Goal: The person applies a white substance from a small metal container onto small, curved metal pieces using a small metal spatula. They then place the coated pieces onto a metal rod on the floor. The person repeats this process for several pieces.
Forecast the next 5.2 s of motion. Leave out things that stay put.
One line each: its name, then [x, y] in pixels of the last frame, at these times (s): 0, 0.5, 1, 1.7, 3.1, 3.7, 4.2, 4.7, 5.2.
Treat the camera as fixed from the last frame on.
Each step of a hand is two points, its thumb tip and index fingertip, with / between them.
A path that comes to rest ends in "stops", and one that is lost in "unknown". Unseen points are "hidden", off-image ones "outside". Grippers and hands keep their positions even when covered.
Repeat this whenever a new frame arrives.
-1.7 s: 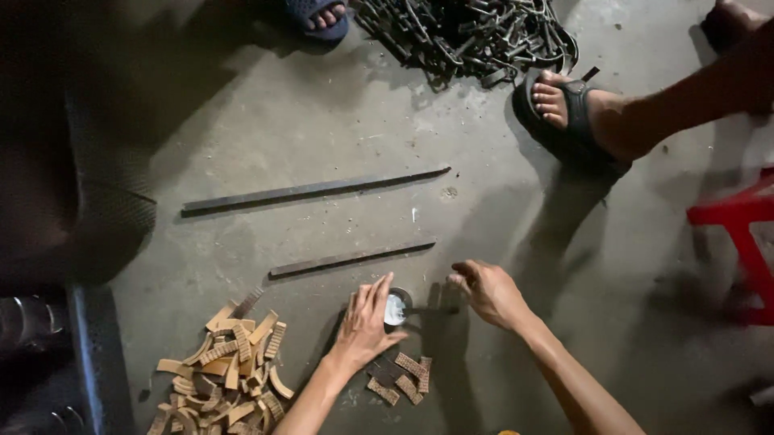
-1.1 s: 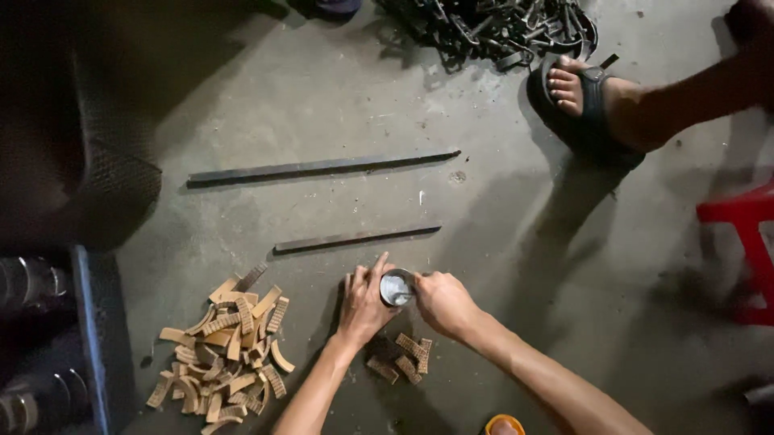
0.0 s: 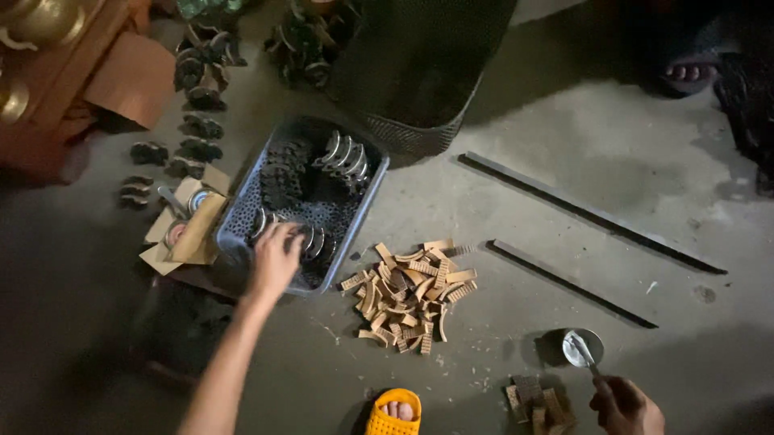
small metal spatula: [589, 361] [590, 360] [619, 376] [653, 388] [675, 422] [674, 423] [665, 424] [657, 413] [654, 424]
curved metal shoe piece: hidden hidden [455, 301] [589, 332] [662, 393] [662, 391] [662, 395] [670, 400] [667, 394]
left hand: [299, 239]/[297, 227] [281, 265]/[283, 254] [444, 326]/[450, 311] [573, 357]/[579, 344] [628, 424]/[628, 413] [631, 425]/[630, 405] [631, 431]/[628, 411] outside/[641, 418] [636, 433]/[633, 414]
right hand: [599, 384]/[593, 392] [606, 387]/[599, 384] [630, 401]/[622, 405] [669, 418]/[658, 420] outside outside outside outside outside

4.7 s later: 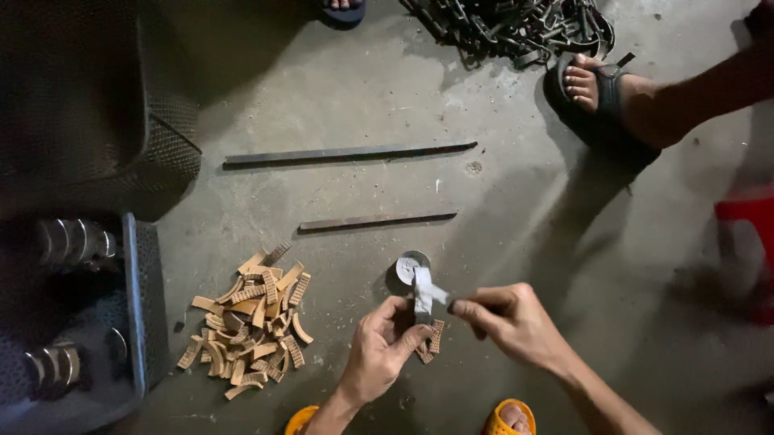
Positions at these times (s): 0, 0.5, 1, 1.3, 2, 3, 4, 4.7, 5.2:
small metal spatula: [444, 297] [437, 312] [443, 306] [452, 300] [446, 273] [489, 275] [439, 289] [441, 281] [430, 281]
curved metal shoe piece: [422, 295] [418, 291] [423, 294] [430, 310] [427, 298] [455, 131] hidden hidden hidden
curved tan ridged lining piece: hidden hidden hidden hidden hidden hidden [378, 298] [369, 301] [360, 304]
left hand: [429, 333]/[430, 313] [428, 330]/[424, 314] [431, 336]/[427, 320] [429, 346]/[423, 333] [427, 341]/[428, 325] [435, 183]/[432, 182] [384, 315]/[372, 306] [346, 320]/[345, 296] [352, 307]/[361, 293]
right hand: [459, 310]/[455, 321] [459, 327]/[457, 332] [460, 320]/[460, 330] [466, 314]/[461, 319] [468, 289]/[463, 269] [492, 294]/[488, 285] [450, 314]/[444, 302] [455, 305]/[446, 297] [450, 302]/[447, 287]

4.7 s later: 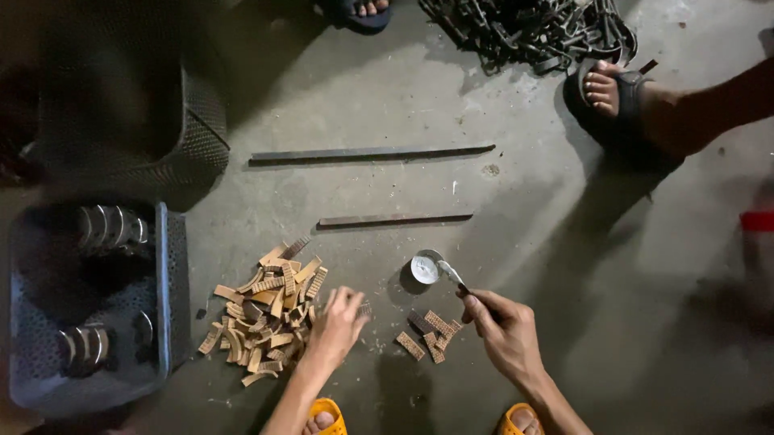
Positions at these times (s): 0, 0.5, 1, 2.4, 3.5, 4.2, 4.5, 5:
small metal spatula: [455, 278] [444, 277] [425, 296] [445, 253] [445, 272] [442, 297] [447, 294] [441, 298]
curved tan ridged lining piece: [385, 298] [377, 299] [420, 284] [426, 303] [413, 286] [437, 102] [436, 109] [436, 109]
curved tan ridged lining piece: [410, 346] [410, 346] [410, 346] [410, 346] [410, 346] [410, 346] [410, 346] [408, 368]
left hand: [363, 316]/[362, 293] [369, 300]/[378, 288] [417, 321]/[401, 310] [423, 333]/[406, 288] [412, 305]/[397, 299] [427, 110]/[424, 98] [405, 184]/[409, 177] [386, 364]/[394, 357]
right hand: [468, 302]/[459, 294] [463, 298]/[461, 282] [437, 313]/[426, 327] [449, 284]/[442, 273] [456, 290]/[452, 287] [458, 314]/[455, 308] [462, 311]/[460, 302] [450, 311]/[451, 301]

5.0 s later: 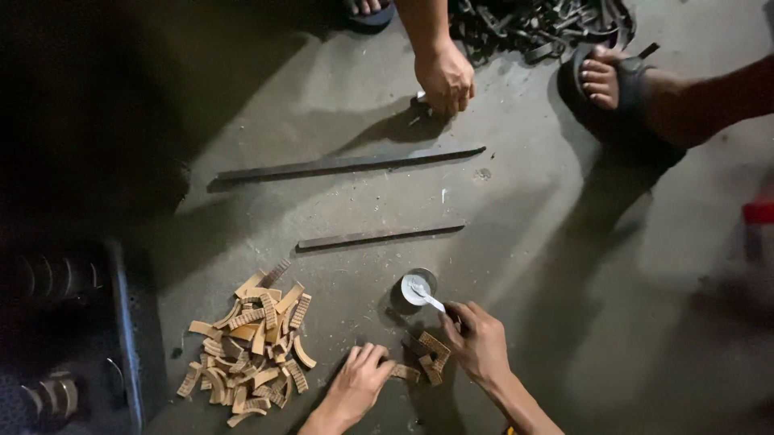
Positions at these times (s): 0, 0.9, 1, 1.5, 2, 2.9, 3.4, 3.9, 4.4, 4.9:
small metal spatula: [435, 303] [433, 283] [423, 298] [462, 254] [420, 246] [419, 302] [454, 298] [458, 308] [442, 304] [448, 302]
curved tan ridged lining piece: [405, 373] [402, 271] [406, 275] [404, 278] [410, 292] [400, 283] [381, 211] [432, 99] [447, 107] [447, 107]
left hand: [382, 371]/[391, 363] [401, 300]/[386, 288] [403, 300]/[386, 290] [397, 301]/[386, 277] [399, 312]/[385, 273] [398, 308]/[381, 303] [372, 232]/[365, 220] [412, 109]/[407, 93] [199, 374]/[192, 376] [113, 415]/[105, 395]
right hand: [445, 318]/[447, 306] [443, 303]/[435, 300] [432, 316]/[427, 309] [472, 280]/[462, 276] [429, 279]/[421, 266] [430, 318]/[423, 316] [465, 321]/[460, 326] [470, 325]/[464, 324] [457, 326]/[455, 319] unknown

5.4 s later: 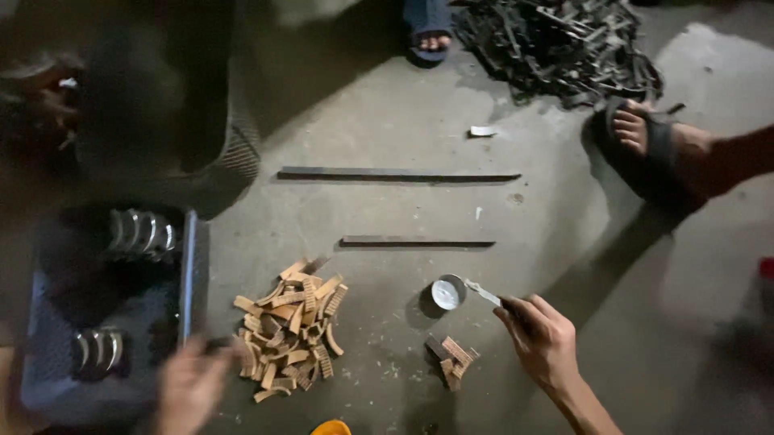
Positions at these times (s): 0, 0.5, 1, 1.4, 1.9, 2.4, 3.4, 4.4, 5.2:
small metal spatula: [487, 295] [499, 328] [505, 330] [507, 334] [508, 326] [532, 306] [500, 309] [474, 291] [503, 293]
curved metal shoe piece: [218, 347] [478, 306] [474, 302] [487, 309] [486, 331] [476, 328] [483, 171] [504, 174] [504, 174]
curved metal shoe piece: hidden hidden hidden hidden hidden hidden hidden [171, 343] [190, 338]
left hand: [229, 360]/[228, 336] [485, 349]/[482, 337] [482, 344]/[482, 326] [495, 352]/[488, 334] [477, 368]/[487, 344] [469, 366]/[483, 350] [483, 190]/[479, 187] [173, 362]/[162, 366] [188, 375]/[189, 357]
right hand: [499, 315]/[502, 301] [518, 344]/[506, 347] [533, 352]/[526, 348] [528, 349]/[526, 347] [526, 343]/[519, 348] [543, 334]/[531, 332] [502, 333]/[499, 326] [486, 313]/[485, 307] [513, 313]/[504, 315]

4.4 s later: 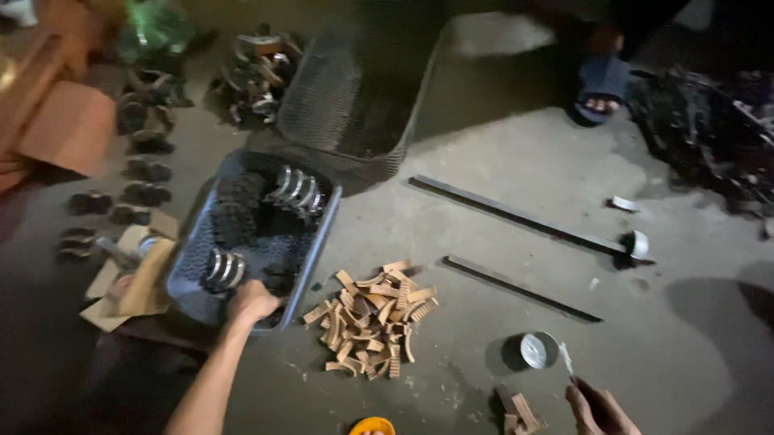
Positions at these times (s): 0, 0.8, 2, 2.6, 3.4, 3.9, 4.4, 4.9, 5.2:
small metal spatula: [568, 365] [615, 381] [621, 427] outside outside [612, 429] [629, 427] [625, 406] [625, 411]
curved metal shoe piece: [276, 285] [296, 288] [589, 396] [587, 400] [590, 402] [583, 428] [584, 410] [614, 262] [632, 256]
left hand: [271, 301]/[260, 301] [285, 318]/[291, 304] outside/[582, 423] outside/[580, 427] outside/[581, 429] outside outside [604, 284]/[602, 281] [624, 276]/[620, 267]
right hand: [576, 394]/[575, 387] [620, 408]/[607, 404] outside/[636, 431] outside outside outside outside [628, 433]/[621, 422] outside/[621, 429]

